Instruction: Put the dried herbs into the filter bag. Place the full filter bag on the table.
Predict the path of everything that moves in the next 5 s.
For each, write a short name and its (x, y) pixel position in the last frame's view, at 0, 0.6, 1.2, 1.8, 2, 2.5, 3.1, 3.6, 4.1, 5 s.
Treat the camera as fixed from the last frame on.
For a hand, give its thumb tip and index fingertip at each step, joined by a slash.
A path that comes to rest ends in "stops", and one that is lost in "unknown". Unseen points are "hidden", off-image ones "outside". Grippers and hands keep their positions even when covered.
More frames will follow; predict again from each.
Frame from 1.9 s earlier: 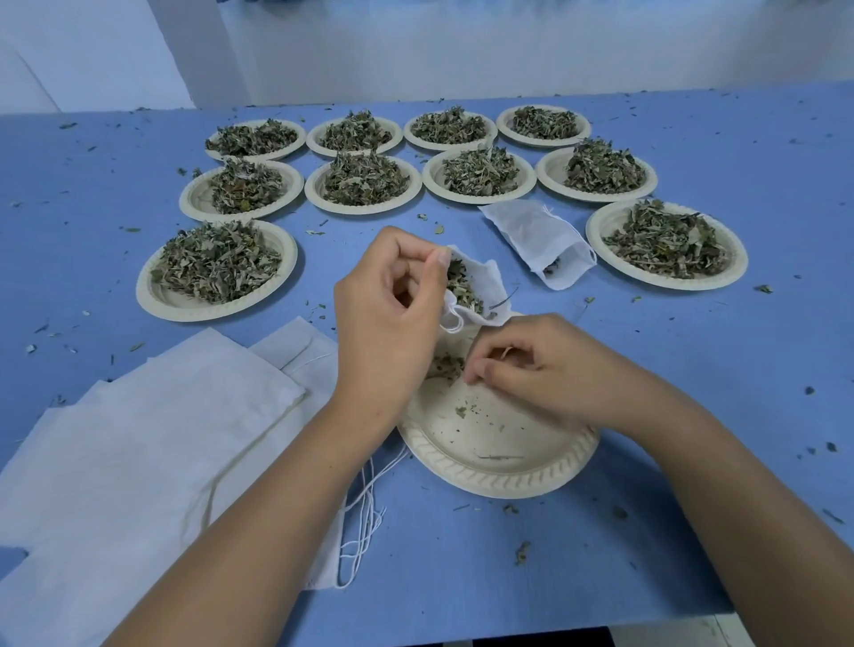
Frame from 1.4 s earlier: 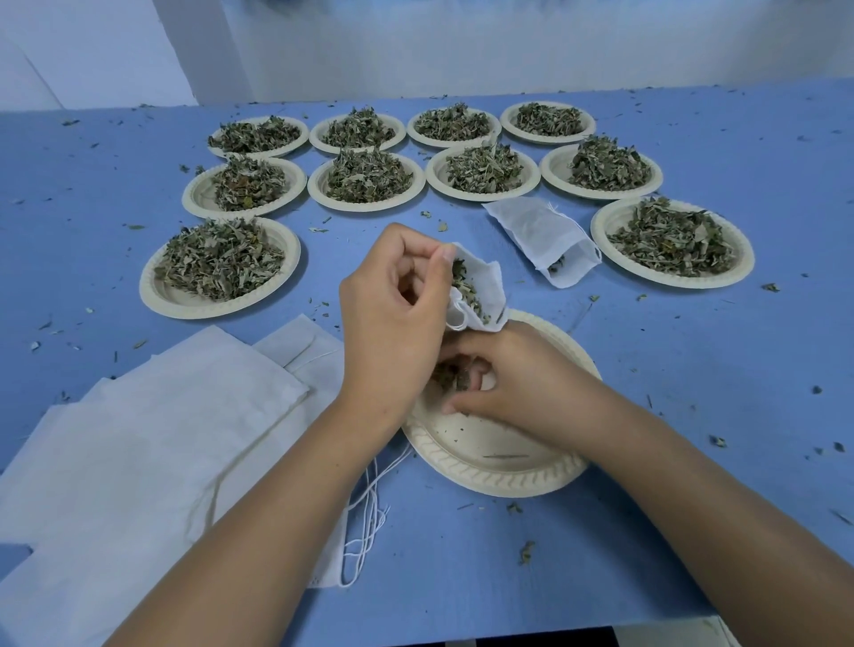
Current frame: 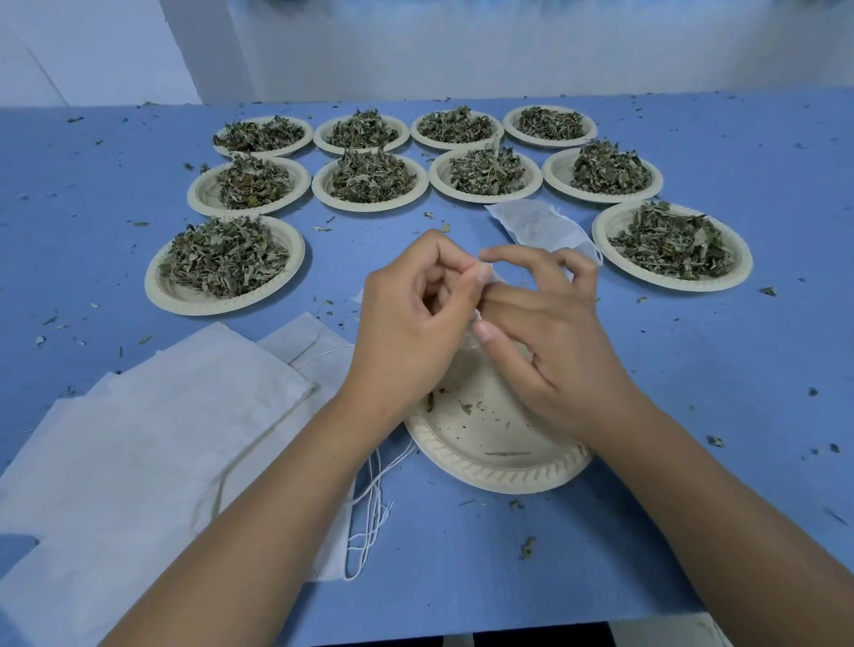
white drawstring filter bag: (478, 287) (476, 280) (476, 288) (483, 251) (501, 237) (466, 245) stops
white drawstring filter bag: hidden hidden hidden (320, 403) (320, 403) (320, 403) (320, 403) (320, 403) (320, 403) (331, 313)
paper plate of dried herbs: (226, 265) (226, 265) (226, 265) (226, 265) (226, 265) (213, 262) (332, 242) (477, 351) (481, 392) (490, 406)
pile of dried herbs: (224, 255) (224, 255) (224, 255) (224, 255) (224, 255) (215, 251) (333, 232) (481, 340) (481, 385) (493, 401)
left hand: (481, 262)/(480, 279) (453, 246)/(455, 267) (463, 251)/(462, 271) (291, 220)/(286, 196) (196, 253)/(144, 233) (213, 295)/(170, 288) (268, 254)/(247, 225) (388, 304)/(421, 260) (416, 320)/(440, 292) (318, 221)/(322, 215)
right hand: (481, 309)/(465, 337) (501, 285)/(492, 299) (491, 291)/(493, 300) (551, 276)/(551, 296) (565, 262)/(559, 292) (510, 293)/(496, 309) (505, 293)/(474, 287) (550, 265)/(519, 283) (539, 277)/(513, 297) (506, 293)/(498, 288)

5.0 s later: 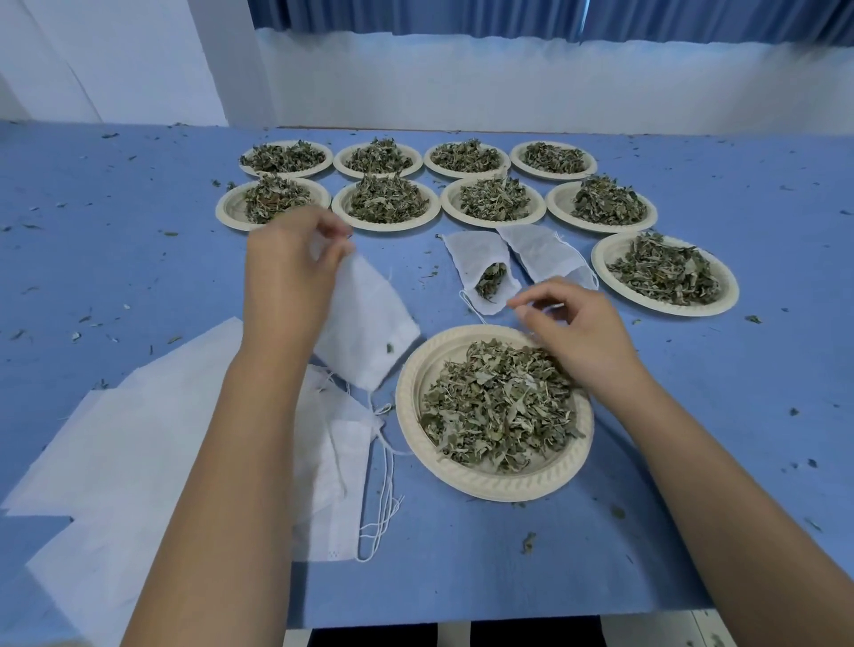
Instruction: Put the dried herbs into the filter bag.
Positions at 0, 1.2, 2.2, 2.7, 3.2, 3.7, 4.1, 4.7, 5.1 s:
white drawstring filter bag: (360, 317) (561, 239) (522, 310) (545, 305) (415, 260) (450, 278) (477, 286) (499, 314) (499, 317)
left hand: (346, 238)/(349, 233) (464, 261)/(476, 251) (483, 300)/(493, 300) (479, 294)/(485, 293) (393, 236)/(385, 250) (437, 271)/(427, 283) (468, 291)/(458, 302) (480, 306)/(483, 308) (486, 303)/(480, 311)
right hand: (512, 310)/(505, 305) (570, 267)/(561, 259) (504, 308)/(508, 273) (552, 270)/(550, 262) (505, 371)/(487, 332) (507, 399)/(492, 376) (535, 345)/(526, 322) (509, 315)/(523, 292) (498, 338)/(488, 318)

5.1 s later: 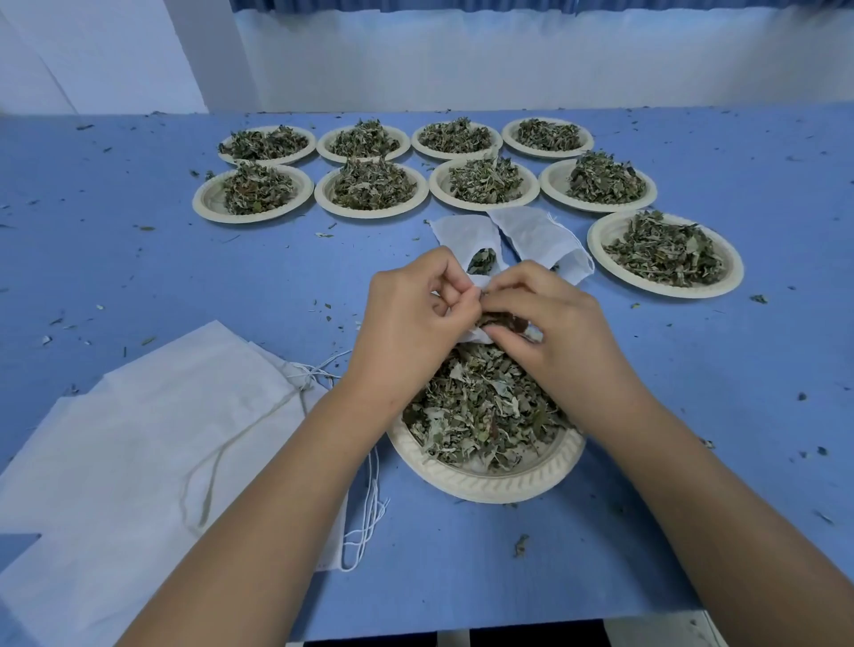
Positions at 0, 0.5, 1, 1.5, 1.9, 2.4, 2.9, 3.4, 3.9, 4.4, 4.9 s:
white drawstring filter bag: (476, 310) (480, 304) (490, 301) (493, 303) (462, 280) (462, 278) (459, 276) (472, 293) (477, 304) (487, 313) (486, 301)
left hand: (473, 292)/(466, 301) (474, 284)/(465, 294) (479, 282)/(469, 294) (481, 283)/(470, 296) (444, 256)/(441, 266) (441, 252)/(438, 261) (437, 249)/(434, 260) (465, 272)/(459, 284) (479, 274)/(473, 285) (494, 289)/(483, 298) (486, 276)/(478, 287)
right hand: (486, 328)/(476, 308) (491, 313)/(478, 295) (505, 293)/(502, 301) (513, 282)/(506, 304) (558, 278)/(529, 349) (451, 422)/(425, 361) (481, 362)/(470, 343) (524, 303)/(528, 252) (505, 317)/(489, 295) (500, 306)/(492, 304) (481, 319)/(481, 345)

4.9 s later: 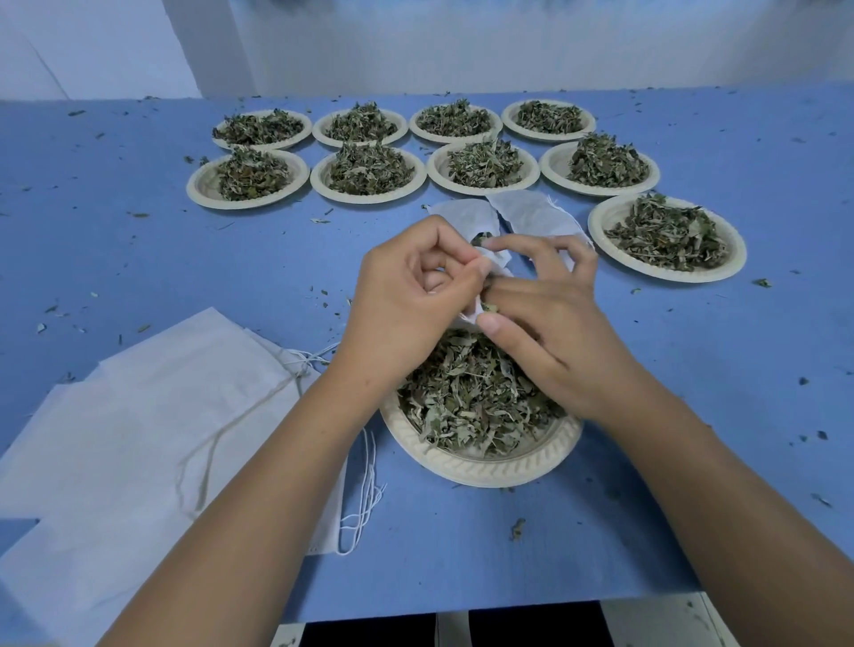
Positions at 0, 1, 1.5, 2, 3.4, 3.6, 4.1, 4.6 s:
white drawstring filter bag: (483, 284) (484, 281) (488, 281) (445, 250) (472, 289) (476, 288) (475, 271) (480, 289)
left hand: (482, 258)/(474, 269) (474, 256)/(468, 268) (477, 252)/(470, 260) (415, 214)/(412, 230) (479, 260)/(474, 270) (478, 263)/(472, 271) (456, 243)/(453, 251) (484, 261)/(475, 273)
right hand: (478, 302)/(478, 329) (511, 267)/(489, 267) (537, 263)/(483, 285) (442, 394)/(424, 341) (497, 299)/(483, 285) (515, 299)/(491, 284) (473, 317)/(480, 269) (482, 290)/(475, 321)

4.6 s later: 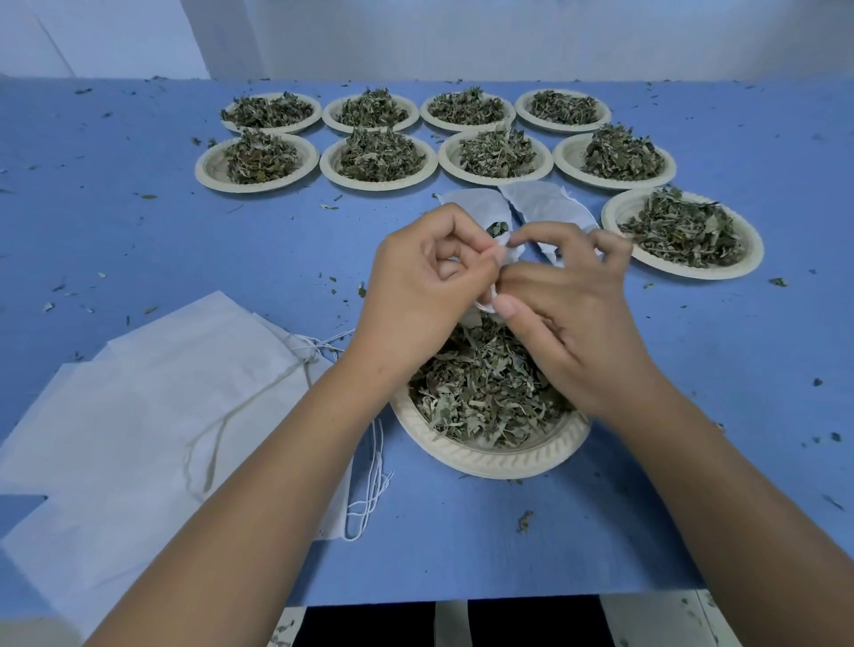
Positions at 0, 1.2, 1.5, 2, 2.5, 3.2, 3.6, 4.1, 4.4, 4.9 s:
white drawstring filter bag: (494, 279) (468, 254) (479, 267) (486, 286) (493, 280) (495, 288) (497, 277) (499, 277) (501, 271) (452, 238)
left hand: (499, 251)/(490, 262) (447, 211)/(444, 223) (469, 231)/(464, 241) (493, 241)/(485, 253) (492, 250)/(488, 258) (499, 250)/(494, 260) (490, 241)/(484, 251) (493, 244)/(487, 256) (490, 242)/(484, 254) (419, 195)/(416, 210)
right hand: (497, 280)/(487, 312) (489, 339)/(484, 328) (535, 276)/(549, 242) (499, 294)/(496, 282) (510, 284)/(512, 280) (512, 281)/(498, 293) (504, 271)/(507, 281) (523, 301)/(492, 303) (532, 282)/(503, 280) (427, 386)/(427, 342)

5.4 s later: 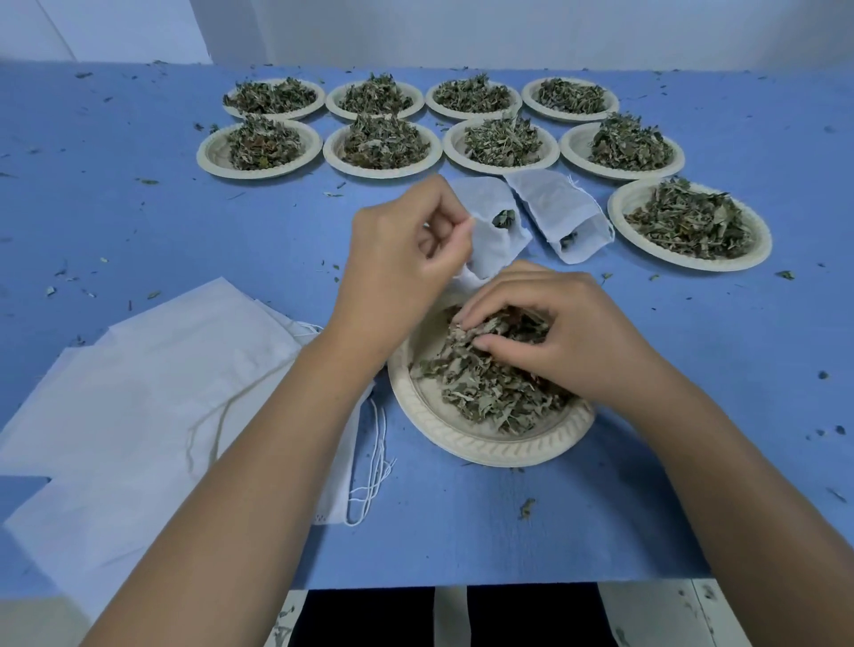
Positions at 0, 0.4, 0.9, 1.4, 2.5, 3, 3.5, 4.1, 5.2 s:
white drawstring filter bag: (474, 251) (482, 257) (493, 267) (496, 265) (488, 254) (475, 242) (477, 246) (493, 264) (499, 269)
left hand: (464, 220)/(458, 234) (475, 226)/(466, 238) (491, 232)/(484, 241) (494, 233)/(485, 243) (469, 216)/(465, 226) (456, 203)/(450, 217) (462, 213)/(458, 225) (494, 237)/(488, 247) (493, 235)/(489, 241)
right hand: (470, 342)/(461, 327) (521, 268)/(540, 225) (508, 276)/(501, 267) (511, 262)/(496, 268) (565, 231)/(530, 279) (453, 375)/(443, 355) (499, 284)/(507, 250) (504, 282)/(496, 279) (530, 270)/(511, 288)

